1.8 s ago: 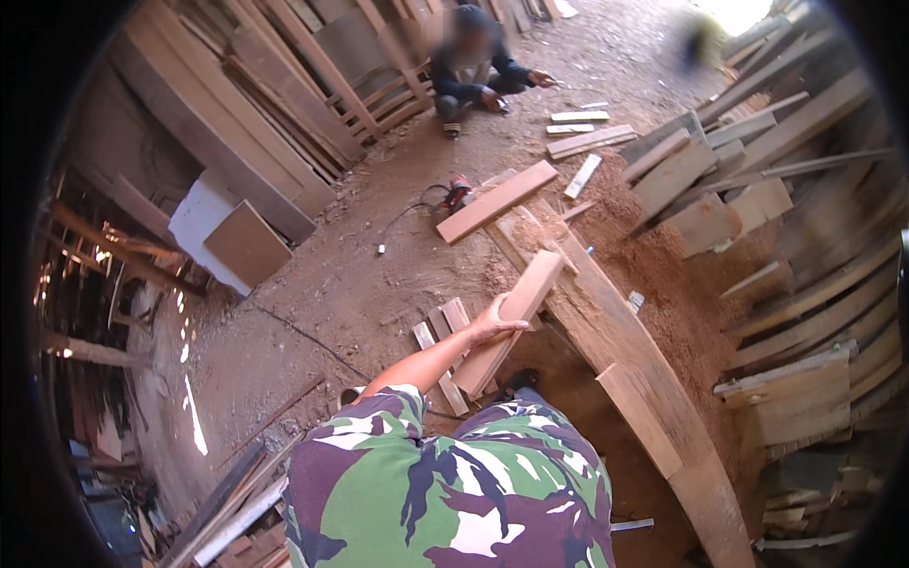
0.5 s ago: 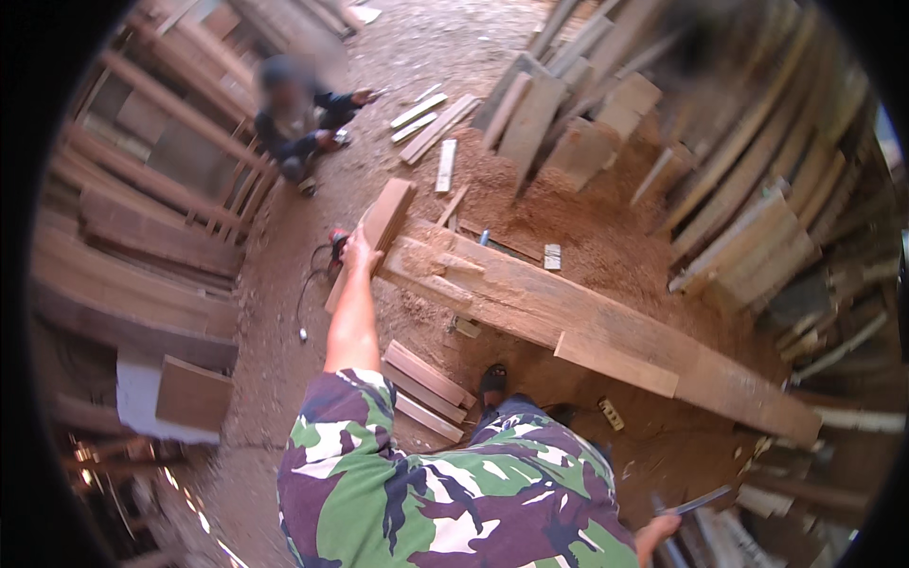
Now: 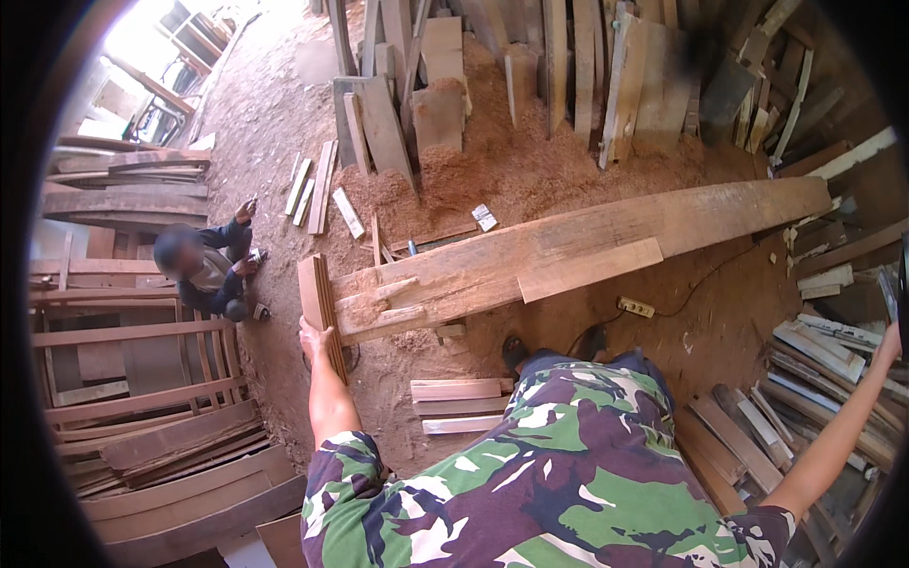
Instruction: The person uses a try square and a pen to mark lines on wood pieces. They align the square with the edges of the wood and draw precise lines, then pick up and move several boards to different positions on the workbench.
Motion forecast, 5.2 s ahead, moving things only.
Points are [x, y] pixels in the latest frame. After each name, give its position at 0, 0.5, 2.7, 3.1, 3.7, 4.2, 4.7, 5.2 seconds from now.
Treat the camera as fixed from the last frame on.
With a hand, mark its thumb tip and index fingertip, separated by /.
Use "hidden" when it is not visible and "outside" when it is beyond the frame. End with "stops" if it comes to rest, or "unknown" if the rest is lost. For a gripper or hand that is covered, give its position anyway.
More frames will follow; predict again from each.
curved reddish wooden board: [313, 312] [332, 332] stops
curved pale wooden board: [457, 388] [457, 388] [477, 388] [468, 385] [469, 388] [476, 391] [469, 391] [456, 386]
metal try square: [889, 295] [761, 326] hidden hidden hidden hidden hidden hidden
dark pen: hidden hidden hidden hidden [649, 241] [650, 238] [645, 233] [658, 225]
left hand: [344, 324]/[312, 312] [493, 306]/[481, 276] [505, 379]/[489, 396] [499, 374]/[482, 387] [484, 379]/[487, 377] [499, 379]/[497, 382] [488, 387]/[484, 388] [496, 384]/[481, 399]

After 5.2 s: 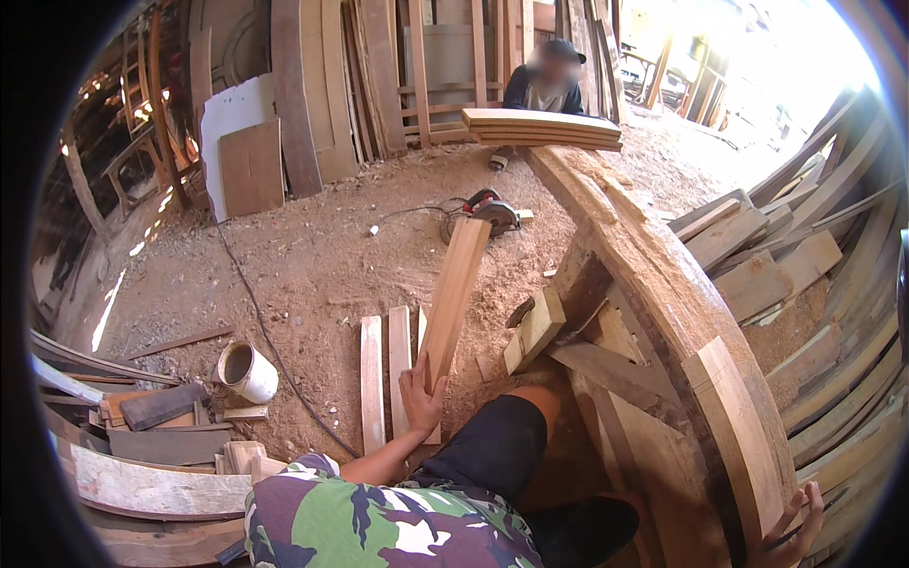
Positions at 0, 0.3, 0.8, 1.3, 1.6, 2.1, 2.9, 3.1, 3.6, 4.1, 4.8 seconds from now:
curved pale wooden board: [452, 305] [486, 268] [642, 259] [774, 428] [770, 464] [765, 433] [778, 436] [756, 462] [756, 443] [762, 442] [765, 456]
metal try square: hidden hidden hidden hidden [807, 566] [803, 567] outside outside hidden hidden outside
dark pen: [788, 535] [790, 541] [803, 554] hidden hidden outside outside hidden outside stops
left hand: [444, 379]/[422, 353] [456, 348]/[435, 316] [538, 304]/[551, 260] [710, 374]/[748, 351] [717, 397]/[756, 380] [703, 342]/[747, 297] [709, 330]/[747, 302] [683, 355]/[720, 334] [685, 357]/[726, 327] [687, 348]/[718, 316] [683, 352]/[723, 321]
right hand: [788, 497]/[816, 486] [796, 500]/[834, 492] [809, 520]/[827, 501] unknown

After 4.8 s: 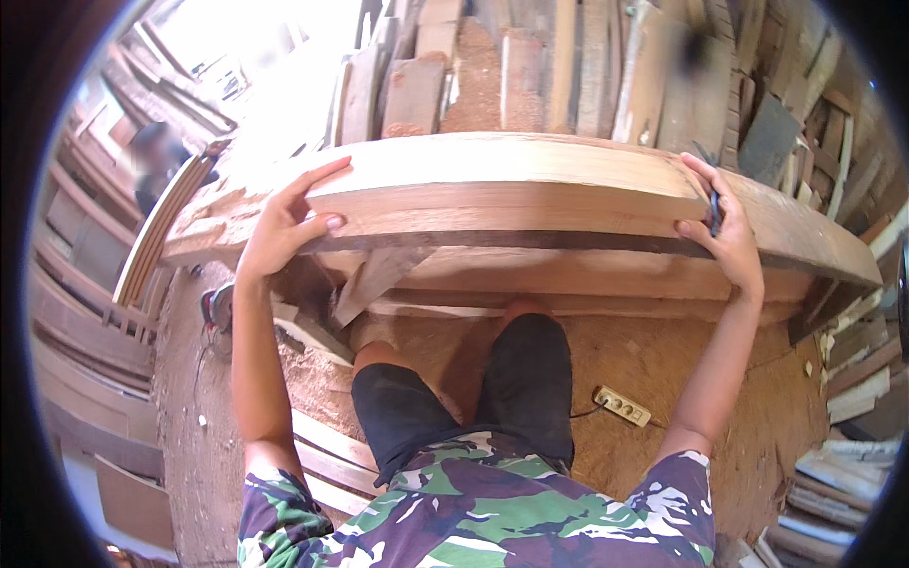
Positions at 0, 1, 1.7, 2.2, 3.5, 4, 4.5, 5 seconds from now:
curved pale wooden board: [514, 173] [504, 161] [528, 151] [526, 149] [521, 157] [489, 173] [508, 170] [529, 172]
dark pen: [714, 207] hidden hidden hidden hidden [720, 201] [714, 208] [749, 237]
left hand: [344, 223]/[347, 163] [347, 210]/[359, 146] [372, 217]/[365, 192] [372, 211]/[343, 142] [358, 211]/[332, 141] [336, 218]/[324, 146] [332, 220]/[313, 140] [341, 191]/[332, 138]
right hand: [674, 230]/[687, 157] [694, 219]/[697, 156] [710, 220]/[710, 155] [711, 220]/[712, 154] [707, 229]/[715, 164] [681, 235]/[688, 166] [677, 236]/[681, 164] [741, 243]/[739, 208]

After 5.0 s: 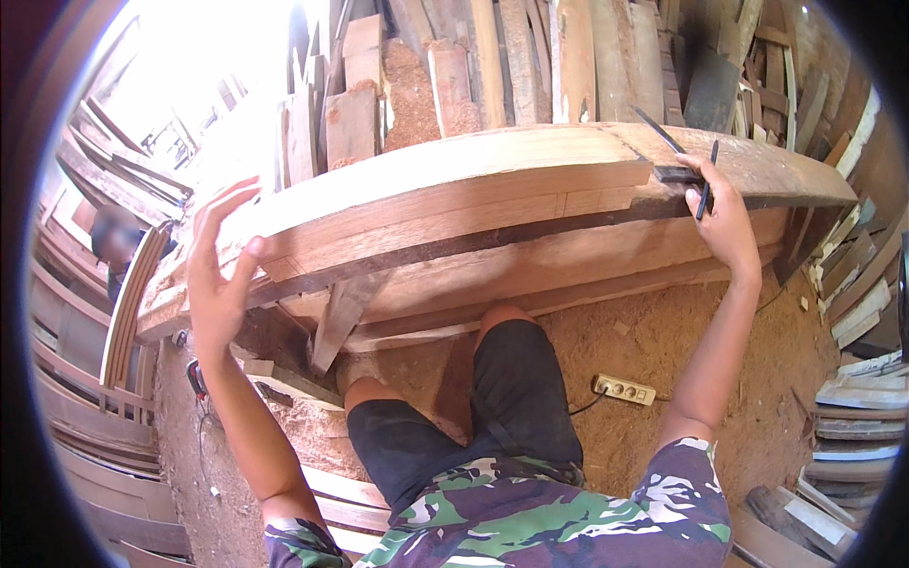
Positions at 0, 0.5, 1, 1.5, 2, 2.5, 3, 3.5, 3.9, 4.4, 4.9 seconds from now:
curved pale wooden board: [452, 173] [486, 165] [445, 176] stops
metal try square: [668, 156] [700, 185] [636, 291] [538, 165] [531, 169] [534, 166] [537, 167] [542, 165] [542, 165] [552, 163] [551, 162]
dark pen: [706, 182] [732, 206] [718, 279] [643, 173] [647, 174] [660, 197] [628, 255] [627, 218] [653, 197] [653, 208] [648, 231]
left hand: [270, 238]/[253, 188] [405, 215]/[392, 182] [586, 299]/[597, 239] [474, 162]/[459, 149] [471, 168]/[454, 154] [476, 167]/[458, 153] [476, 169]/[453, 159] [484, 170]/[463, 158] [489, 168]/[462, 156] [494, 164]/[475, 152] [490, 163]/[471, 154]
right hand: [699, 190]/[687, 155] [715, 207]/[712, 183] [650, 291]/[668, 274] [601, 171]/[606, 153] [603, 166]/[607, 159] [630, 177]/[617, 149] [587, 228]/[598, 220] [579, 202]/[588, 197] [615, 173]/[614, 164] [625, 189]/[622, 178] [614, 211]/[611, 204]

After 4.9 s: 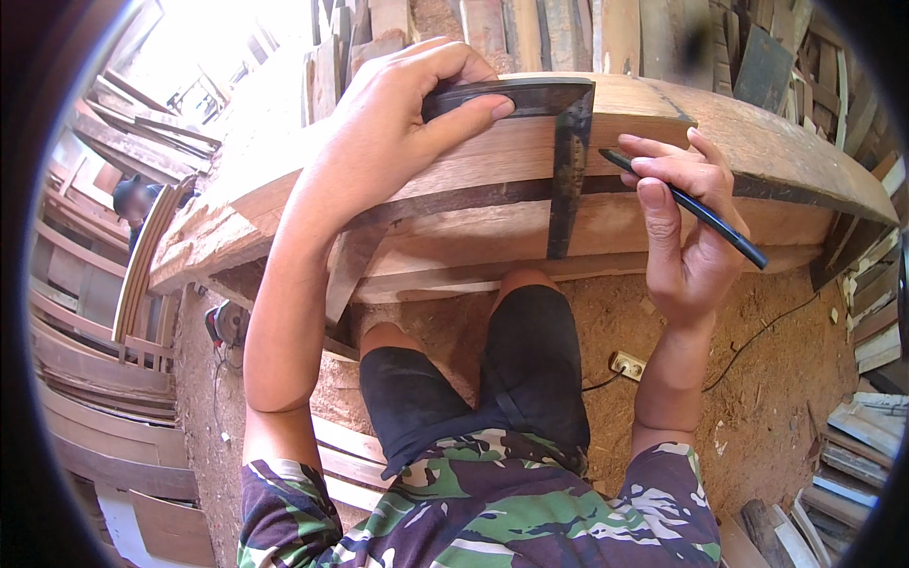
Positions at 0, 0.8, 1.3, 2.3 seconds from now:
metal try square: [571, 109] [573, 110] [592, 109] [618, 112]
dark pen: [685, 204] [684, 172] [739, 188] [728, 210]
left hand: [495, 107]/[474, 96] [496, 108]/[475, 98] [525, 103]/[488, 93] [555, 100]/[530, 87]
right hand: [644, 174]/[641, 166] [625, 147]/[624, 142] [714, 157]/[706, 142] [696, 179]/[689, 168]

